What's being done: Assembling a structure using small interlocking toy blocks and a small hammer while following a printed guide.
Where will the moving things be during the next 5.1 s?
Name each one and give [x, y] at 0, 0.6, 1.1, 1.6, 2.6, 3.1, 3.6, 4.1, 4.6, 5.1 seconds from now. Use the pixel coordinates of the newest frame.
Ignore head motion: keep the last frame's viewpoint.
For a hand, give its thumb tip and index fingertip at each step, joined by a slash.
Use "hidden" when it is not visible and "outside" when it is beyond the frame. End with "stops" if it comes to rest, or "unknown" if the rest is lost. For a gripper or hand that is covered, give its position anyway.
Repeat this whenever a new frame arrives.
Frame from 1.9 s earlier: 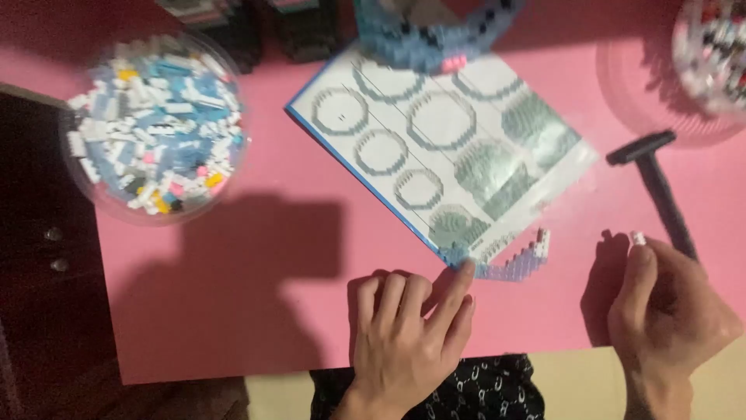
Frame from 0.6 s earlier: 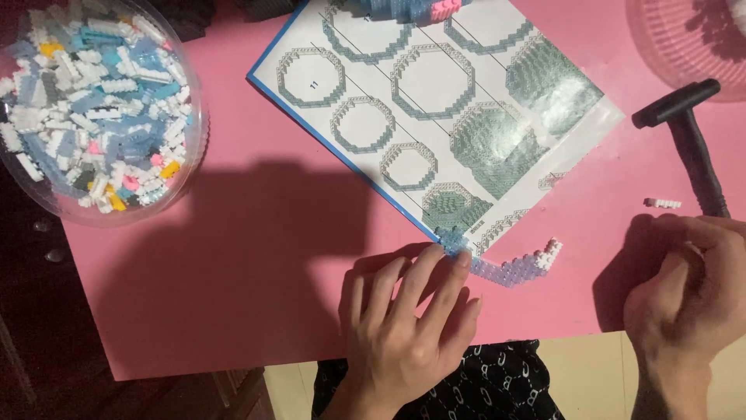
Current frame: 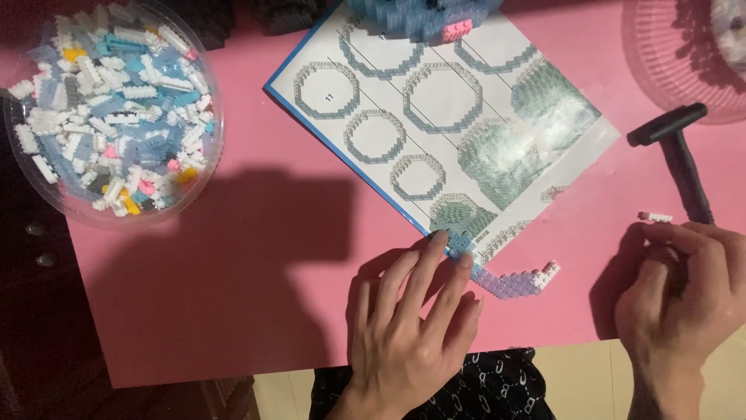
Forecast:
curved blue and white block assembly: [497, 283] [497, 310] [480, 313] [476, 328] [504, 330] [499, 332] [498, 331] [493, 336] [494, 336] [500, 339]
short white block: hidden [660, 266] [527, 259] [547, 260] [525, 281] [518, 281] [515, 281] hidden hidden hidden
left hand: [470, 286]/[467, 259] [505, 326]/[468, 270] [480, 296]/[428, 270] [470, 315]/[480, 281] [504, 315]/[508, 276] [503, 312]/[507, 276] [510, 317]/[508, 275] [506, 311]/[518, 277] [506, 314]/[524, 280] [509, 311]/[528, 280]
right hand: [673, 262]/[651, 234] [662, 284]/[680, 269] [538, 262]/[540, 253] [525, 279]/[539, 250] [537, 297]/[532, 279] [526, 294]/[527, 276] [528, 296]/[523, 274] [526, 296]/[519, 271] [533, 292]/[530, 274] [530, 297]/[526, 278]

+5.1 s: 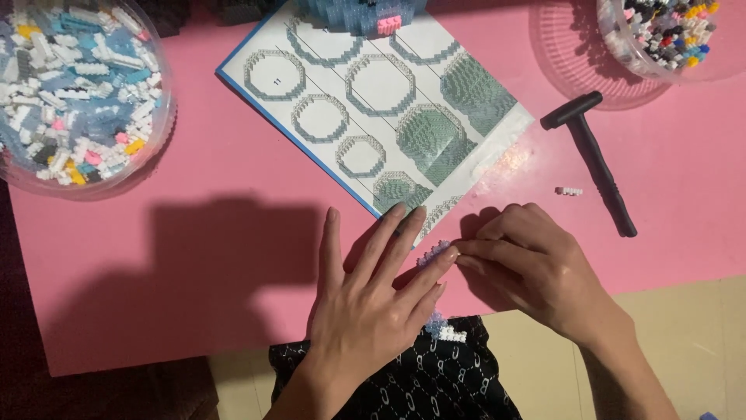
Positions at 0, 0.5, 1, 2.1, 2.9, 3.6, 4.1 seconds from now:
small black hammer: [594, 161] [600, 155] [645, 251] [514, 276] [648, 154] stops
long white block: [570, 191] [570, 191] [570, 191] [570, 191] [570, 191] [507, 222] [457, 246]
left hand: [445, 275]/[458, 243] [445, 281]/[443, 242] [439, 283]/[435, 248] [439, 282]/[437, 249] [440, 279]/[455, 249] [440, 280]/[435, 237] [438, 278]/[435, 236]
right hand: [464, 263]/[460, 245] [635, 207]/[645, 200] [637, 314]/[623, 305] [556, 326]/[556, 316] [581, 187]/[615, 188] [576, 192]/[583, 194] [462, 252]/[464, 236]

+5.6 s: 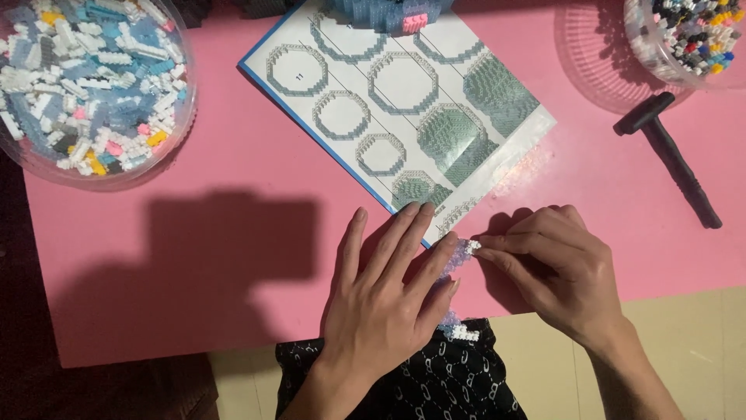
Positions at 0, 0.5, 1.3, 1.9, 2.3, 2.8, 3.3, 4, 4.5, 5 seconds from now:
curved blue and white block assembly: [450, 287] [449, 296] [450, 298] [449, 286] [447, 290] [447, 290] [445, 290] [444, 294] [430, 297] [446, 242]
small black hammer: [675, 160] [675, 160] [675, 160] [666, 185] [595, 272] [523, 283] [527, 274] [613, 213] [598, 195] [598, 195]
left hand: [457, 276]/[456, 234] [456, 274]/[477, 235] [454, 273]/[478, 239] [455, 284]/[450, 230] [454, 283]/[447, 228] [453, 280]/[448, 226] [452, 280]/[446, 227] [457, 290]/[475, 242] [408, 315]/[402, 261] [346, 278]/[338, 255]
right hand: [487, 257]/[481, 246] [487, 254]/[481, 244] [485, 257]/[484, 248] [693, 232]/[704, 225] [641, 301]/[640, 304] [571, 314]/[566, 321] [576, 315]/[558, 328] [650, 267]/[626, 268] [484, 248]/[485, 240] [435, 254]/[463, 227]

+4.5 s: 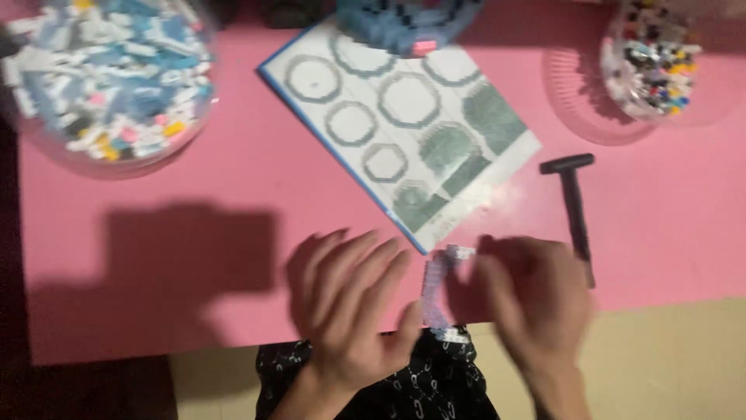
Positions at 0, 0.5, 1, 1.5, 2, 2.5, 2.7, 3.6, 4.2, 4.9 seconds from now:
curved blue and white block assembly: [435, 289] [449, 242] [450, 269] [504, 293] [497, 312] [538, 301] [531, 302] [205, 272] [229, 279] [371, 298]
left hand: [416, 303]/[408, 257] [353, 273]/[345, 251] [358, 262]/[350, 240] [490, 322]/[506, 279] [494, 320]/[486, 300] [521, 305]/[510, 286] [501, 277]/[502, 276] [205, 247]/[219, 222] [280, 267]/[229, 227] [395, 309]/[367, 236]
right hand: [475, 256]/[474, 251] [431, 258]/[458, 234] [525, 285]/[556, 255] [482, 327]/[543, 287] [495, 325]/[509, 291] [601, 307]/[596, 275] [561, 293]/[554, 282] [742, 107]/[734, 110] [690, 77]/[670, 88] [704, 69]/[706, 78]

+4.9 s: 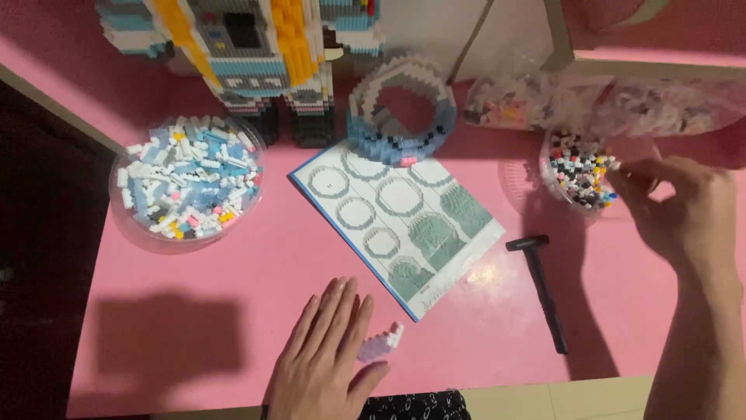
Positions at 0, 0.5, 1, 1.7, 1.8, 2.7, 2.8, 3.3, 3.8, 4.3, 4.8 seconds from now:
curved blue and white block assembly: [371, 348] [343, 337] [310, 335] [299, 327] [297, 326] [301, 322] stops
tiny white block: [614, 166] hidden hidden [342, 300] [342, 300] [354, 263] [348, 268] [322, 281] [317, 276] stops
left hand: [391, 363]/[368, 296] [367, 327]/[312, 274] [328, 326]/[283, 287] [309, 314]/[279, 285] [309, 314]/[279, 285] [309, 312]/[288, 284] [308, 311]/[288, 285] [304, 313]/[295, 287] stops
right hand: [614, 174]/[618, 179] [481, 308]/[482, 304] [366, 310]/[387, 306] [342, 299]/[331, 275] [349, 300]/[338, 276] [359, 270]/[360, 267] [353, 276]/[350, 267] [326, 294]/[319, 274] [325, 278]/[315, 269] stops

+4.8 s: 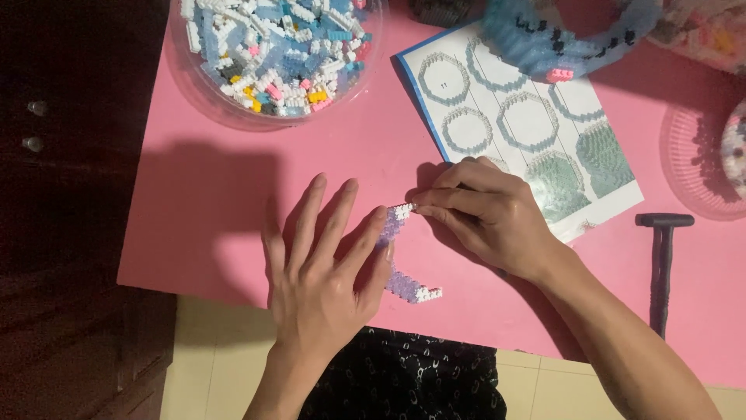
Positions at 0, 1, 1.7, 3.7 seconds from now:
curved blue and white block assembly: [393, 259] [409, 287] [424, 287] [448, 296]
small black hammer: [661, 272] [661, 272] [689, 272] [669, 264]
left hand: [387, 244]/[386, 211] [418, 243]/[433, 198] [427, 227]/[434, 206] [512, 338]/[487, 339]
right hand: [424, 208]/[411, 197] [648, 296]/[675, 297] [654, 301]/[665, 305] [661, 309]/[659, 312]

